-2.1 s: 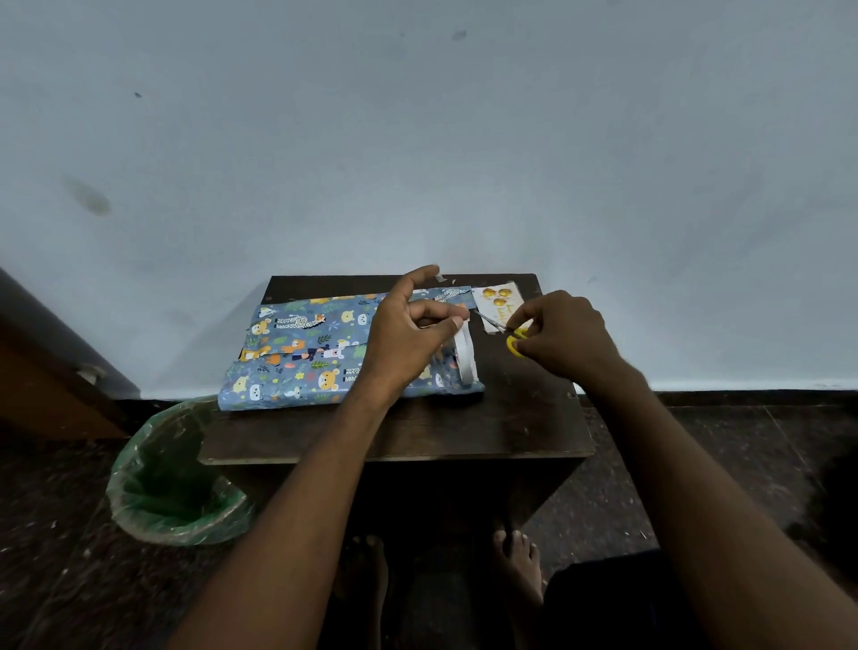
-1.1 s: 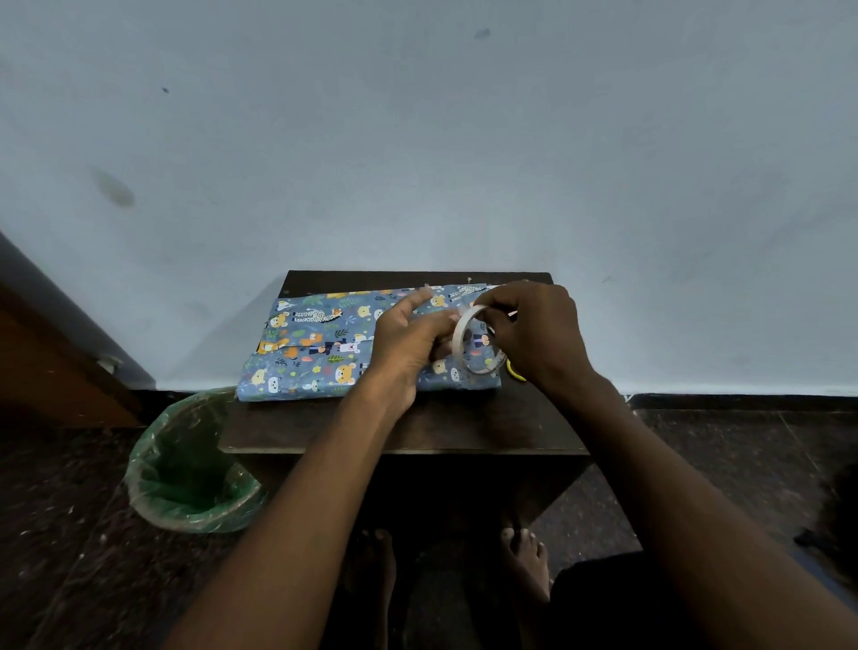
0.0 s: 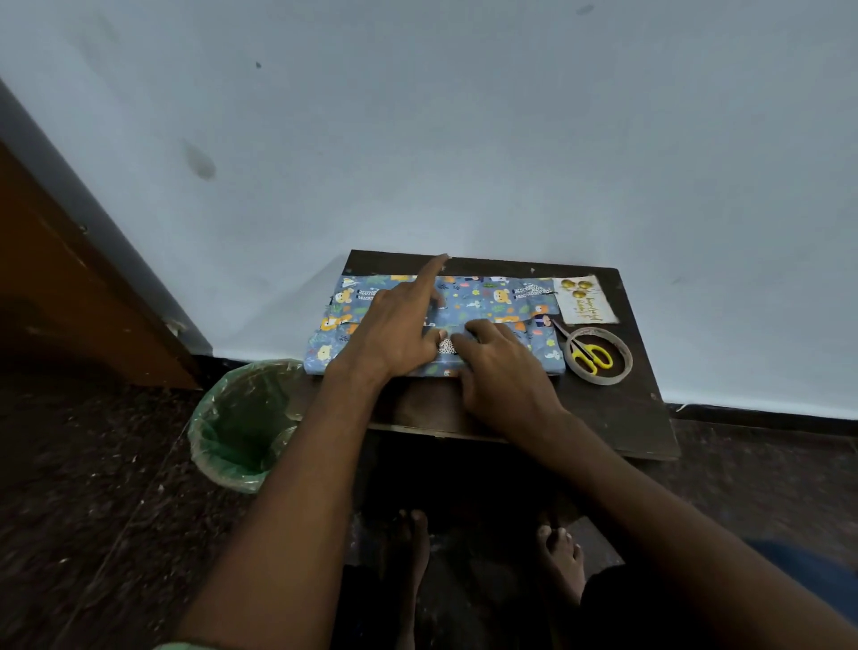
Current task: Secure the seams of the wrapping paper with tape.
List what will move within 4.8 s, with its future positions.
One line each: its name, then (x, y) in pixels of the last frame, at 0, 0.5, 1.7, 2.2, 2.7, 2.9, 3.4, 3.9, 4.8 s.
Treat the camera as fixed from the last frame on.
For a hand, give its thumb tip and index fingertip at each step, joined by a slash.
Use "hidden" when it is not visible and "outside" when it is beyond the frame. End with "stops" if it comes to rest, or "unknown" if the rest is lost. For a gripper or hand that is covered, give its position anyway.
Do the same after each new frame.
left hand: (439, 334)/(444, 253) (439, 328)/(446, 254) (433, 285)/(456, 222) (432, 302)/(456, 238) (432, 307)/(451, 262) (439, 328)/(449, 255) (444, 338)/(443, 283) (444, 339)/(446, 313) (435, 345)/(439, 322)
right hand: (464, 366)/(457, 340) (443, 383)/(456, 359) (429, 381)/(440, 330) (423, 355)/(435, 333) (447, 341)/(452, 335) (453, 351)/(466, 321) (451, 340)/(465, 341) (446, 340)/(460, 331) (448, 342)/(450, 328)

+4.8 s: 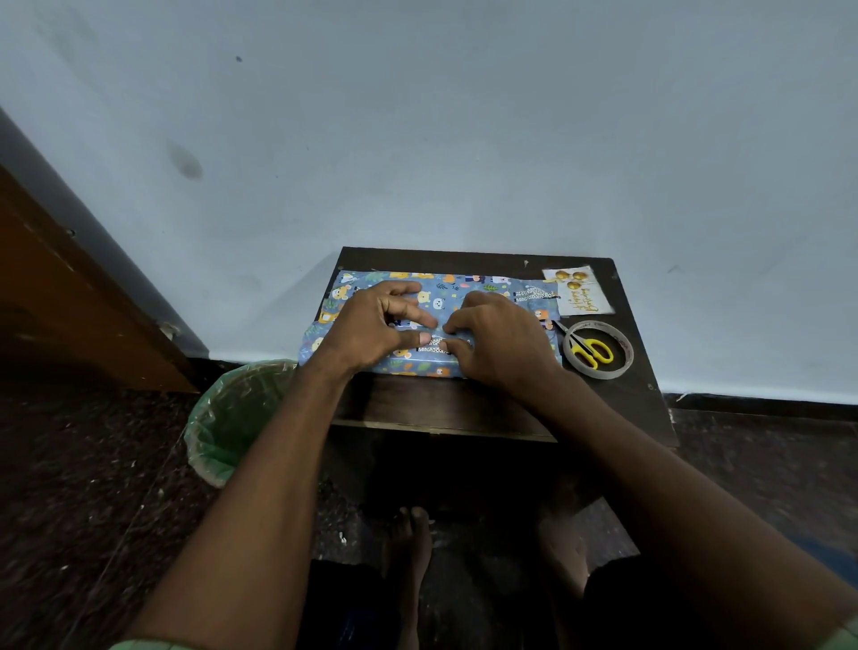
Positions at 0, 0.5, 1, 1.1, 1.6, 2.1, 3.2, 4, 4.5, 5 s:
roll of clear tape: (598, 350) (598, 350) (598, 350) (598, 350) (598, 350) (598, 350) (598, 350) (621, 342) (572, 301) (502, 311)
left hand: (428, 341)/(433, 317) (428, 341)/(433, 316) (430, 339)/(434, 319) (429, 338)/(432, 318) (431, 309)/(427, 313) (420, 304)/(422, 297) (483, 310)/(514, 291) (530, 327)/(550, 306) (513, 273)/(533, 302) (468, 283)/(468, 287)
right hand: (442, 337)/(444, 323) (443, 337)/(425, 320) (442, 332)/(423, 325) (442, 333)/(424, 325) (442, 337)/(425, 326) (434, 337)/(433, 320) (533, 325)/(508, 318) (625, 316)/(609, 312) (571, 272)/(566, 272) (508, 293)/(501, 277)

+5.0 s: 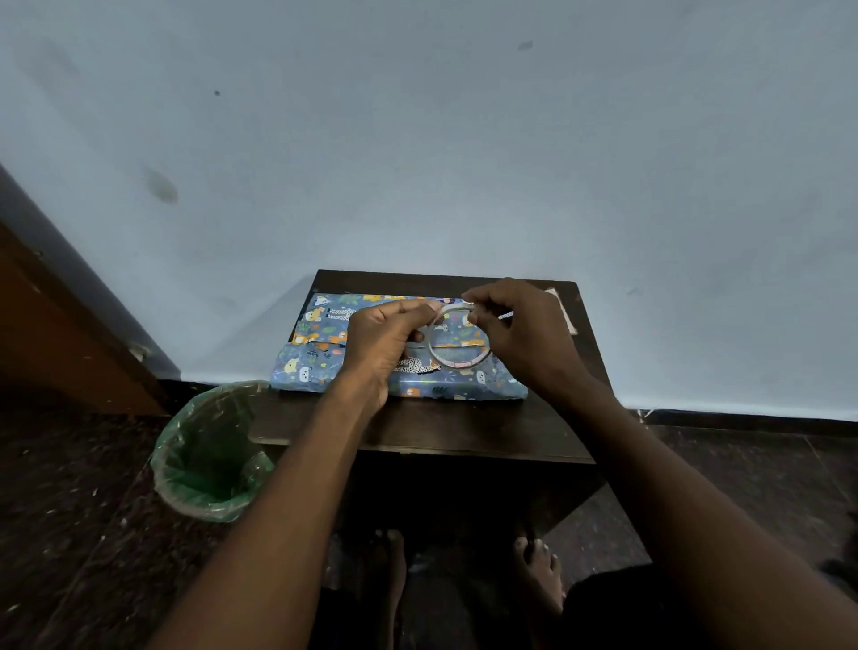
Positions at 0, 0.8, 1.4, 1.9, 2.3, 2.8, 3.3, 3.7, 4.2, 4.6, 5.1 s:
yellow-handled scissors: hidden hidden hidden hidden hidden (538, 359) (539, 358) (575, 328) (563, 343) (555, 336) (558, 334)
roll of clear tape: (460, 335) (465, 360) (467, 362) (476, 359) (490, 370) (526, 373) (532, 372) (534, 368) (530, 363) (532, 365) (526, 362)
left hand: (435, 306)/(435, 310) (443, 307)/(450, 302) (453, 310)/(455, 303) (464, 324)/(467, 301) (485, 326)/(484, 304) (496, 331)/(521, 313) (502, 326)/(529, 312) (494, 327)/(523, 307) (493, 330)/(525, 302) (494, 327)/(529, 301) (495, 329)/(513, 289)
right hand: (473, 316)/(465, 301) (465, 341)/(484, 364) (468, 335)/(470, 350) (479, 334)/(493, 354) (488, 343)/(494, 356) (547, 372)/(551, 365) (553, 350)/(555, 342) (599, 333)/(564, 325) (571, 356)/(549, 333) (565, 347)/(541, 323) (569, 347)/(546, 325)

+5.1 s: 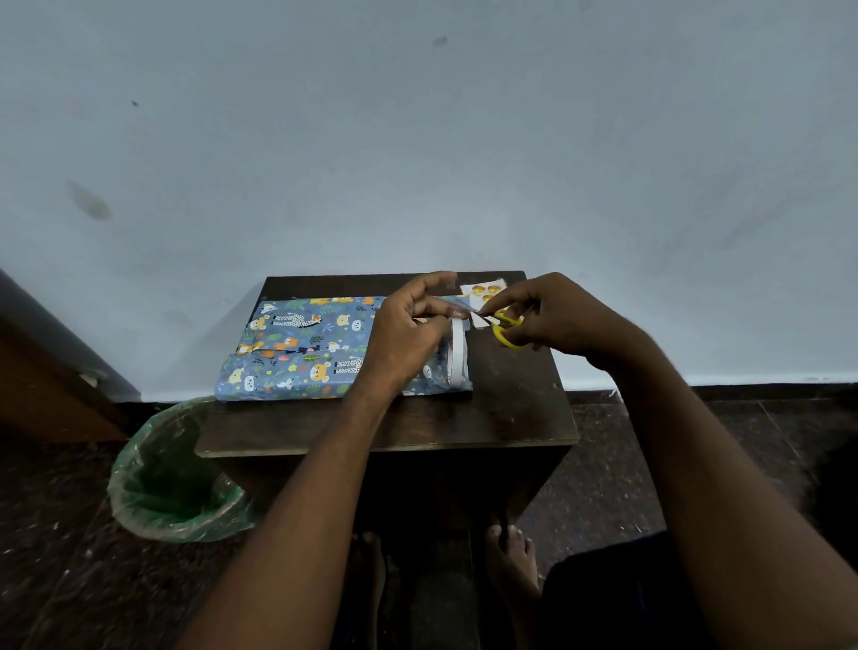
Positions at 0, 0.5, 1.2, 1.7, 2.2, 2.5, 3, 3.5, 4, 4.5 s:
yellow-handled scissors: (496, 323) (485, 352) (496, 369) (504, 381) stops
roll of clear tape: (457, 352) (455, 357) (455, 352) (457, 353) (462, 347) (458, 344) (500, 360) (472, 362) stops
left hand: (437, 323)/(451, 282) (460, 312)/(454, 281) (463, 308)/(457, 280) (463, 310)/(453, 279) (461, 311)/(433, 288) (454, 313)/(426, 297) (385, 340)/(409, 325) (382, 357)/(408, 341) (404, 363)/(398, 316) (406, 363)/(398, 310)
right hand: (508, 334)/(484, 315) (498, 347)/(500, 334) (480, 366)/(490, 349) (470, 336)/(451, 332) (477, 317)/(464, 318) (471, 314)/(462, 313) (506, 337)/(490, 339) (427, 311)/(420, 311) (426, 343)/(402, 319) (419, 344)/(410, 338)

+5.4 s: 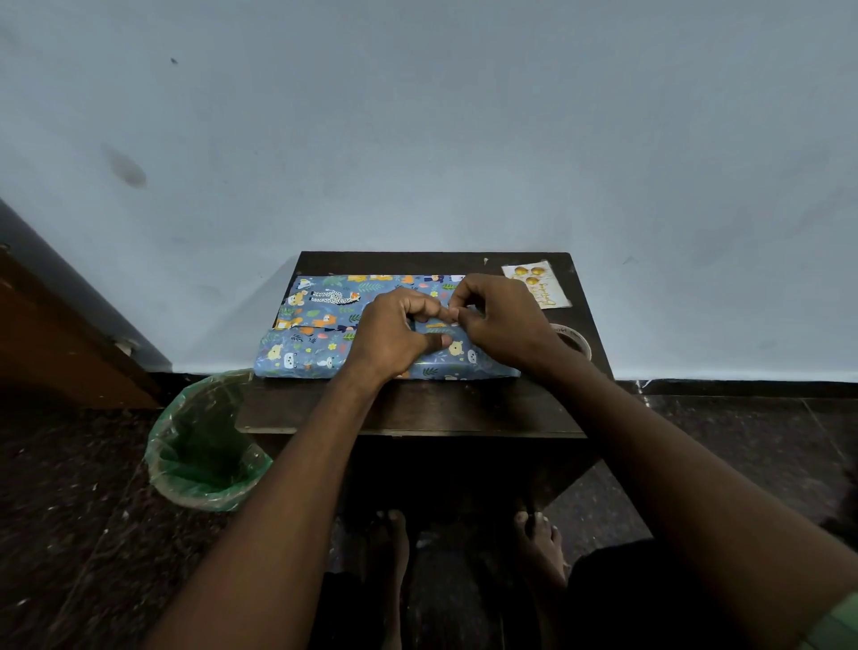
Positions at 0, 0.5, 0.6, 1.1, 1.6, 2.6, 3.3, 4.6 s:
left hand: (450, 341)/(449, 316) (450, 325)/(444, 326) (453, 326)/(447, 324) (446, 328)/(424, 346) (446, 320)/(412, 320) (414, 301)/(407, 303) (411, 306)/(396, 288) (392, 312)/(340, 304)
right hand: (463, 314)/(457, 314) (461, 303)/(457, 310) (462, 303)/(457, 310) (464, 318)/(457, 320) (461, 319)/(456, 320) (440, 333)/(454, 304) (484, 338)/(471, 305) (519, 326)/(511, 309)

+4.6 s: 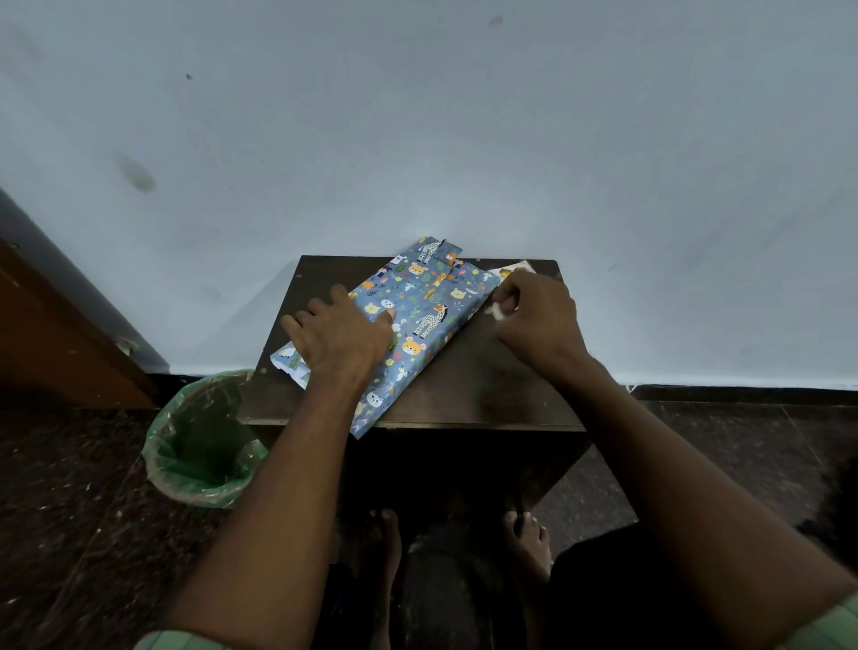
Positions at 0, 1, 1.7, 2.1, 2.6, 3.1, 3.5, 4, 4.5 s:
roll of clear tape: hidden hidden (486, 304) (490, 295) (482, 302) (480, 343) (481, 337) (485, 336) (480, 344)
left hand: (389, 312)/(339, 305) (386, 350)/(412, 339) (441, 292)/(452, 310) (455, 303)/(453, 302) (448, 297)/(446, 298) (456, 291)/(457, 294) (459, 302)/(465, 292) (466, 300)/(470, 301) (462, 297)/(460, 294)
right hand: (507, 325)/(500, 309) (456, 356)/(452, 352) (473, 338)/(477, 338) (471, 329)/(478, 333) (466, 327)/(475, 333) (469, 304)/(472, 311) (470, 299)/(476, 313) (470, 297)/(474, 312) (465, 315)/(482, 309)

